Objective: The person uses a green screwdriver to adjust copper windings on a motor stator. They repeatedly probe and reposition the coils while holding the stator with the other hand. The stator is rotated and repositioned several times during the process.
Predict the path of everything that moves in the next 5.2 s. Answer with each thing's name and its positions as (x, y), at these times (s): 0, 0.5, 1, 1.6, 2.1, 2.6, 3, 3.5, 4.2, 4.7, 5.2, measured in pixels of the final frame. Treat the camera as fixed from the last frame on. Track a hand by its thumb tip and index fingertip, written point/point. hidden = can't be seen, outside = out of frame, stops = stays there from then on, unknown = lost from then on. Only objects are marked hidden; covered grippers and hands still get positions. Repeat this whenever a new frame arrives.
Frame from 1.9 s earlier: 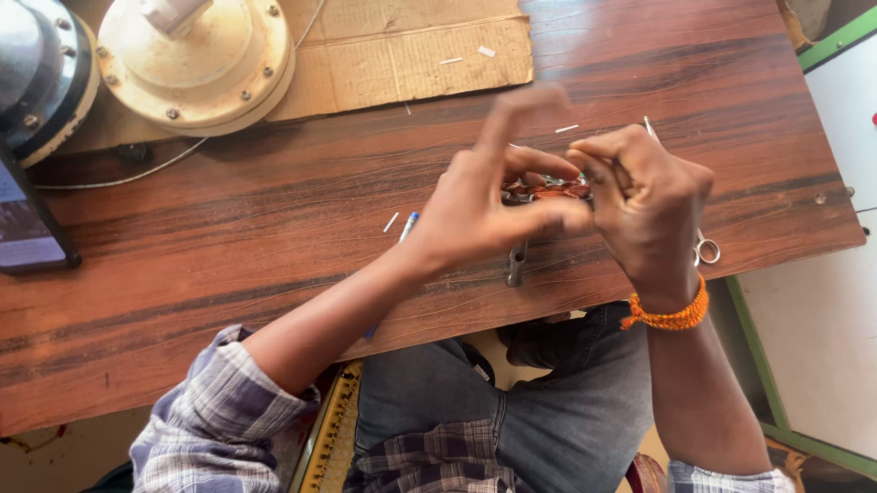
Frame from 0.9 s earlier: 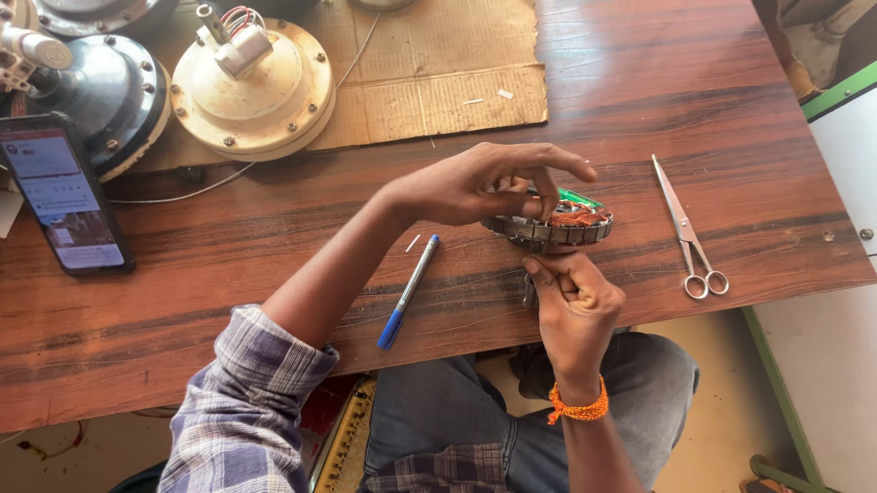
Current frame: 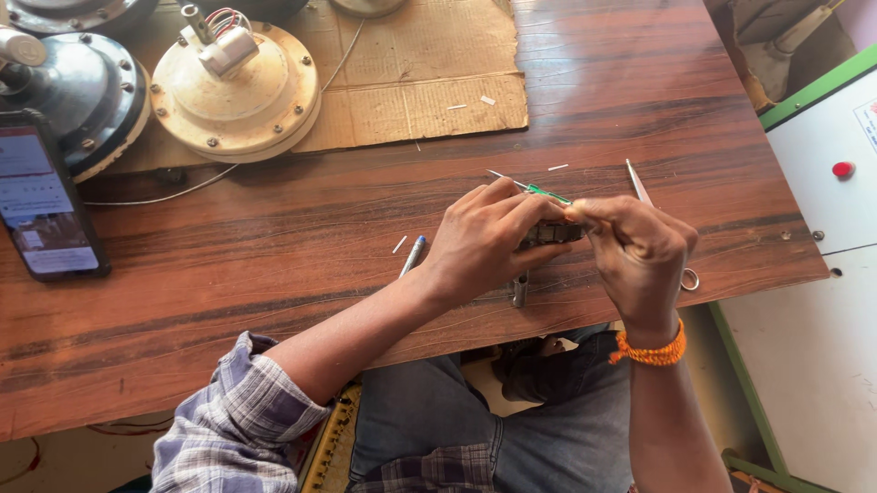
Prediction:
motor stator with copper windings and shaft: (544, 231) (537, 230) (538, 228) (560, 231) (544, 225) (549, 228) (542, 226) (559, 230) (547, 226) (546, 225) (515, 217)
left hand: (567, 251)/(560, 215) (557, 217)/(540, 118) (529, 214)/(562, 131) (574, 251)/(570, 216) (583, 245)/(559, 154) (573, 210)/(549, 95) (533, 208)/(571, 103) (574, 258)/(588, 193) (558, 247)/(572, 208) (560, 205)/(529, 98) (529, 205)/(556, 88)
right hand: (581, 205)/(578, 202) (555, 185)/(556, 181) (533, 259)/(541, 264) (598, 243)/(609, 246) (583, 199)/(582, 196) (570, 184)/(576, 180) (545, 250)/(551, 252) (575, 262)/(577, 260) (573, 206)/(585, 206) (555, 175)/(572, 176) (529, 221)/(542, 222)

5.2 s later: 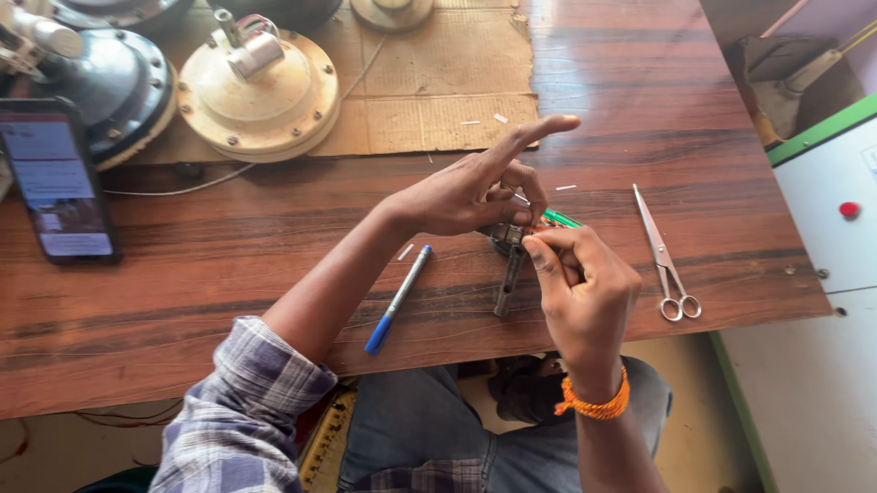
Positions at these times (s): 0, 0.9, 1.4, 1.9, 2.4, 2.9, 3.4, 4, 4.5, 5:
motor stator with copper windings and shaft: (518, 233) (545, 243) (544, 247) (553, 247) (553, 245) (553, 245) (546, 243) (576, 249) (549, 239) (558, 239)
left hand: (532, 222)/(565, 111) (552, 277)/(584, 205) (561, 266)/(566, 230) (569, 268)/(568, 229) (578, 226)/(578, 178) (585, 227)/(568, 112) (548, 230)/(595, 128) (586, 269)/(592, 224) (561, 263)/(586, 217) (592, 221)/(556, 112)
right hand: (531, 238)/(544, 240) (570, 276)/(572, 278) (586, 234)/(601, 239) (581, 220)/(593, 223) (575, 193)/(587, 197) (576, 191)/(579, 189) (554, 267)/(563, 275) (620, 264)/(626, 265) (586, 223)/(599, 226) (587, 198)/(598, 196)

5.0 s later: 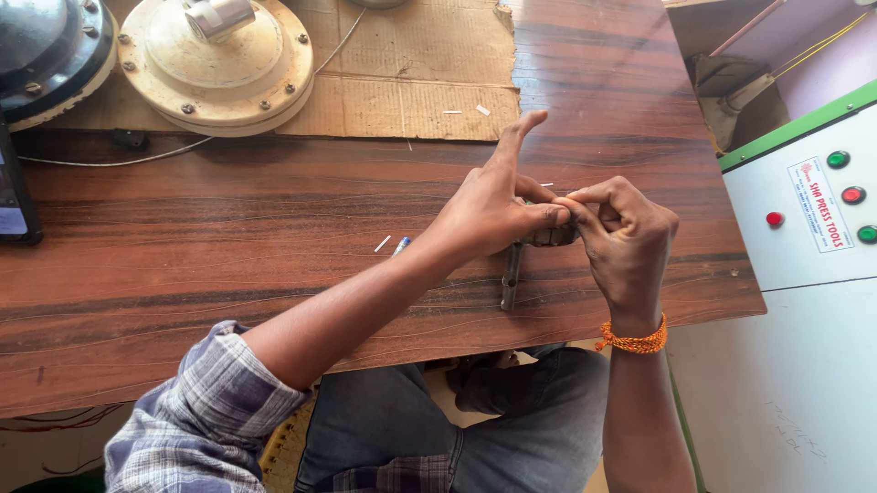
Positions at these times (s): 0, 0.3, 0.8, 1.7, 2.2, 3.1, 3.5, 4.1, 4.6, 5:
motor stator with copper windings and shaft: (536, 236) (529, 233) (528, 230) (540, 234) (536, 234) (524, 228) (532, 229) (537, 235) (519, 233) (508, 233)
left hand: (571, 219)/(539, 107) (558, 222)/(562, 105) (526, 222)/(566, 121) (561, 250)/(582, 169) (567, 210)/(535, 111) (521, 217)/(571, 117) (543, 258)/(584, 171) (547, 257)/(536, 217) (546, 214)/(532, 141) (524, 216)/(546, 122)
right hand: (565, 196)/(576, 195) (559, 195)/(573, 197) (530, 256)/(535, 269) (575, 217)/(585, 217) (564, 195)/(570, 195) (511, 272)/(511, 275) (534, 276)/(528, 272) (573, 219)/(585, 213) (544, 199)/(546, 192) (530, 231)/(537, 226)

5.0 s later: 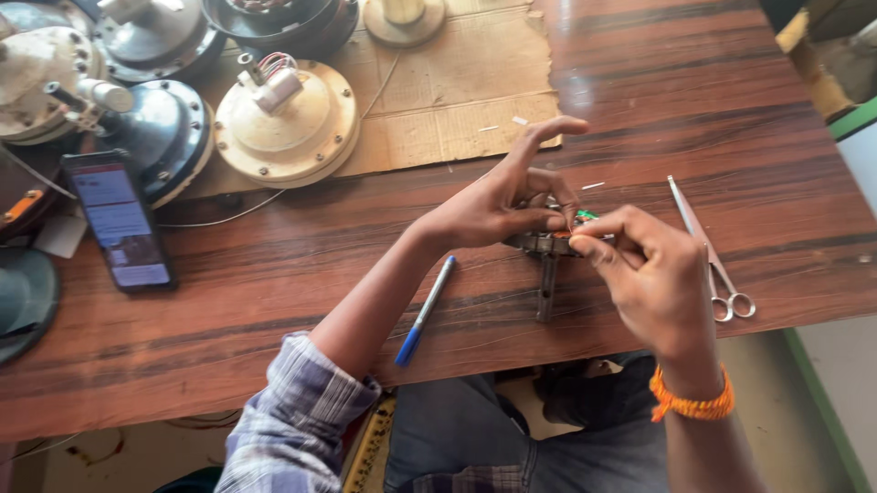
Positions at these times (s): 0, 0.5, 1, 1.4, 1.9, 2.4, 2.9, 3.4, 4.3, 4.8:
motor stator with copper windings and shaft: (554, 242) (559, 237) (571, 244) (574, 246) (578, 248) (556, 242) (566, 242) (573, 247) (577, 250) (569, 243)
left hand: (568, 223)/(580, 125) (547, 222)/(574, 146) (568, 263)/(592, 220) (586, 265)/(607, 223) (601, 233)/(573, 127) (569, 223)/(587, 110) (547, 245)/(585, 162) (582, 270)/(588, 226) (595, 228)/(572, 163) (568, 231)/(592, 126)
right hand: (578, 238)/(585, 232) (538, 268)/(542, 266) (629, 263)/(639, 262) (606, 224)/(615, 220) (597, 198)/(595, 194) (570, 247)/(582, 242) (552, 273)/(558, 270) (633, 275)/(634, 272) (597, 201)/(608, 202) (576, 258)/(591, 262)

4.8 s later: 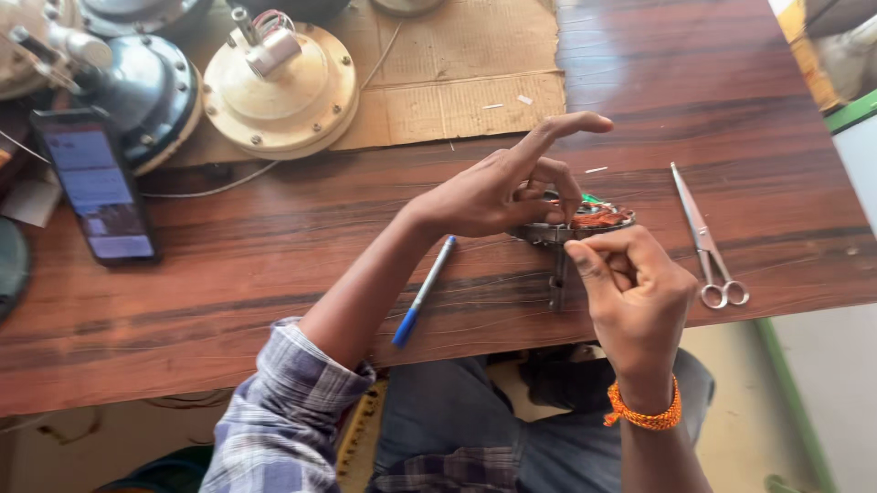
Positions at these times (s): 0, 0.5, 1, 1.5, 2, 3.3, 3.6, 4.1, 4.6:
motor stator with copper windings and shaft: (573, 226) (576, 224) (587, 235) (576, 235) (551, 227) (580, 232) (572, 234) (568, 232) (567, 223)
left hand: (573, 213)/(603, 106) (575, 258)/(608, 189) (593, 257)/(581, 215) (599, 219)/(575, 142) (571, 219)/(584, 94) (579, 256)/(573, 209) (582, 250)/(576, 213) (602, 209)/(567, 100) (553, 215)/(587, 101)
right hand: (577, 241)/(592, 247) (573, 276)/(575, 284) (639, 232)/(650, 232) (601, 194)/(616, 191) (568, 234)/(585, 230) (625, 257)/(632, 246) (612, 216)/(619, 211) (586, 189)/(611, 188) (567, 241)/(580, 246)

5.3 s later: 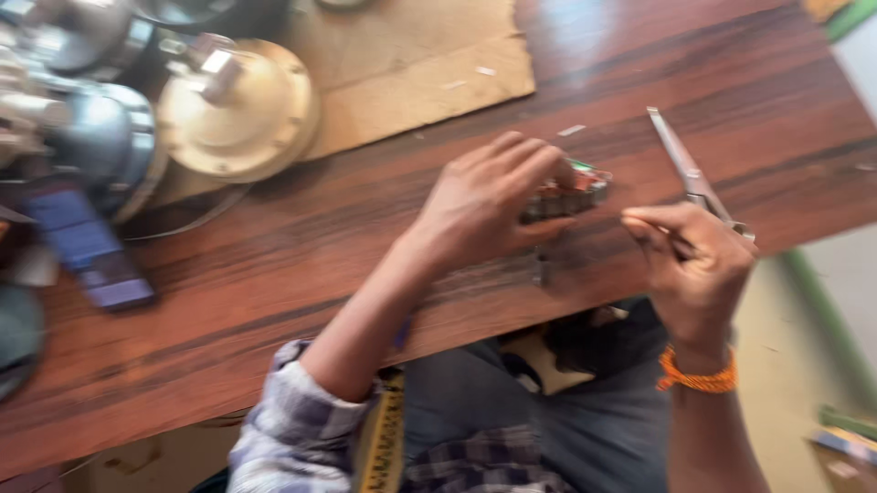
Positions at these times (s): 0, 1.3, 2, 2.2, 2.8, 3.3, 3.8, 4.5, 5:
motor stator with copper windings and shaft: (559, 203) (547, 194) (554, 197) (563, 199) (548, 202) (547, 197) (530, 193) (546, 201) (534, 207)
left hand: (565, 227)/(562, 174) (527, 186)/(543, 70) (559, 236)/(573, 147) (563, 224)/(573, 171) (554, 233)/(568, 177) (558, 176)/(542, 56) (526, 181)/(533, 50) (562, 232)/(572, 182) (553, 229)/(548, 191)
right hand: (628, 210)/(631, 208) (555, 211)/(563, 209) (568, 238)/(573, 239) (607, 218)/(616, 216) (571, 154)/(578, 151) (564, 150)/(575, 146) (537, 216)/(539, 213) (593, 232)/(586, 228) (571, 190)/(579, 183)

